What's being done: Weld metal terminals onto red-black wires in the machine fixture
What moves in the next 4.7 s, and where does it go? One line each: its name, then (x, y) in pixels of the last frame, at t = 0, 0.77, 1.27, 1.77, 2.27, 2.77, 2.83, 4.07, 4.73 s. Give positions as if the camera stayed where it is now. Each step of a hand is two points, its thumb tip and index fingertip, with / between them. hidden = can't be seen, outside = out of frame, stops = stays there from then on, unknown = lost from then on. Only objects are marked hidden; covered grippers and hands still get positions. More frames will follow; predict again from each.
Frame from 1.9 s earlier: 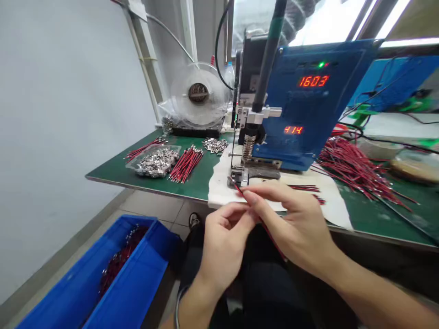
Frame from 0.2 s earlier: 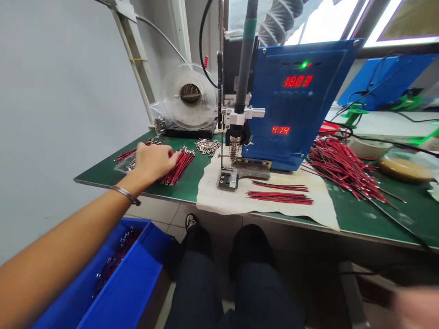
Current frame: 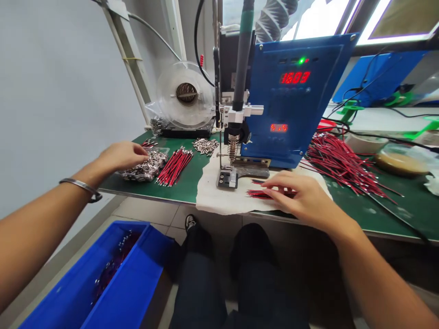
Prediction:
red-black wire: hidden (261, 179) (256, 175) (248, 170) stops
small metal terminal: hidden hidden (220, 154) (230, 167) stops
right hand: (267, 191)/(262, 190) (260, 181)/(261, 186) (250, 179)/(256, 182) (239, 170)/(242, 174) (239, 170)/(243, 175) (238, 171)/(242, 175) stops

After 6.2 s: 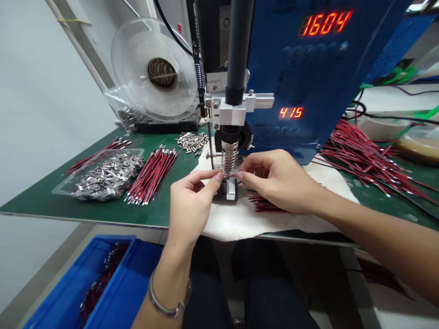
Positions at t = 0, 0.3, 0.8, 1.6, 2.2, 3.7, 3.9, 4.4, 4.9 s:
left hand: (225, 175)/(221, 176) (225, 175)/(222, 175) (225, 175)/(221, 175) (227, 173)/(223, 180) (210, 171)/(207, 192) (203, 173)/(201, 197) stops

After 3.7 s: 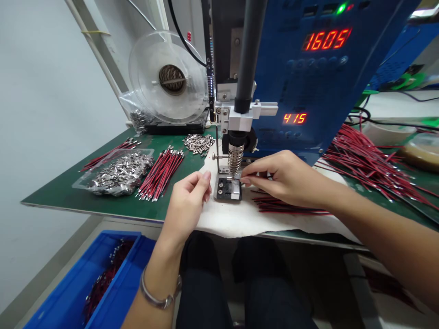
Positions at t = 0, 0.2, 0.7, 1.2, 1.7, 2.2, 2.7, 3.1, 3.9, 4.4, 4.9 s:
red-black wire: (259, 177) (259, 177) (259, 177) (258, 177) (259, 177) (259, 177) (260, 177) (259, 201) hidden hidden hidden
small metal terminal: (233, 176) (232, 176) (233, 176) (233, 176) (233, 176) (233, 176) (233, 175) (221, 202) hidden hidden hidden
left hand: (211, 172)/(208, 195) (210, 173)/(207, 195) (210, 172)/(208, 194) (210, 172)/(207, 195) (210, 172)/(208, 195) (209, 172)/(207, 194) (210, 172)/(207, 193) (221, 217)/(224, 215) (158, 157)/(152, 167) (131, 173)/(127, 176) unknown
right hand: (245, 181)/(241, 185) (246, 181)/(242, 184) (245, 178)/(242, 184) (243, 177)/(242, 184) (243, 178)/(243, 185) (243, 178)/(243, 184) (245, 179)/(243, 184) (236, 210)/(226, 210) (289, 207)/(283, 207) (277, 194)/(271, 195) (263, 191)/(263, 194)

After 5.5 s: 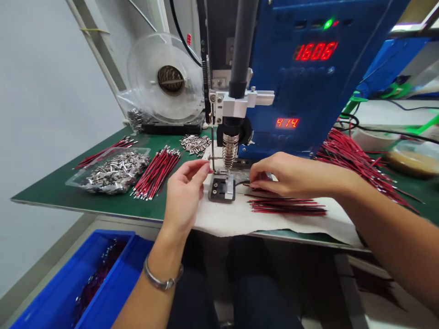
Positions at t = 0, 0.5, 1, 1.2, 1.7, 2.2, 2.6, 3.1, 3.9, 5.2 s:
red-black wire: (259, 185) (255, 182) (251, 179) stops
small metal terminal: (211, 164) (226, 175) stops
left hand: (213, 165)/(209, 164) (224, 175)/(219, 175) stops
right hand: (256, 186)/(256, 190) (247, 181)/(245, 182) (238, 180)/(236, 183) (239, 180)/(235, 182) (239, 179)/(239, 182) stops

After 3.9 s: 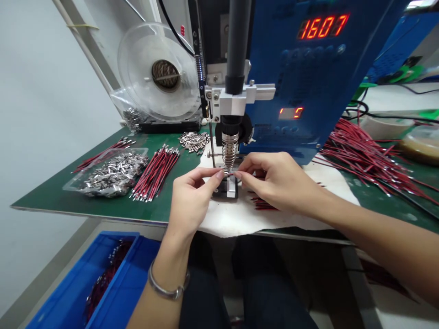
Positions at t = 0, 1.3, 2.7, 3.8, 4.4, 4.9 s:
red-black wire: (252, 175) (251, 174) (254, 175) (255, 176) (325, 173) (361, 138)
small metal terminal: (227, 173) (227, 173) (224, 174) (222, 173) (219, 169) (199, 156)
left hand: (225, 173)/(221, 173) (224, 174)/(220, 172) (221, 171)/(216, 178) (220, 172)/(217, 177) (219, 171)/(216, 172) (199, 154)/(197, 153)
right hand: (238, 176)/(240, 181) (237, 175)/(239, 179) (241, 177)/(236, 180) (241, 178)/(239, 180) (317, 177)/(307, 179) (351, 144)/(351, 141)

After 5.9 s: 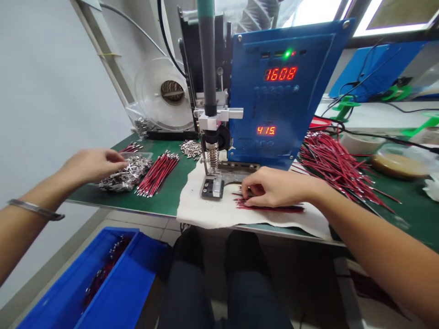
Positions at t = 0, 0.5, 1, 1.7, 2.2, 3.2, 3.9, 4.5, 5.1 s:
red-black wire: hidden (261, 194) (247, 185) (236, 181) stops
small metal terminal: hidden hidden (188, 160) (209, 171) (213, 174) stops
left hand: (132, 164)/(125, 165) (130, 167)/(124, 170) (185, 162)/(186, 157) (206, 168)/(207, 169) (212, 173)/(212, 172) (212, 175)/(212, 176) stops
right hand: (248, 206)/(251, 203) (247, 200)/(249, 202) (234, 183)/(238, 185) (225, 182)/(222, 184) (224, 179)/(227, 182) stops

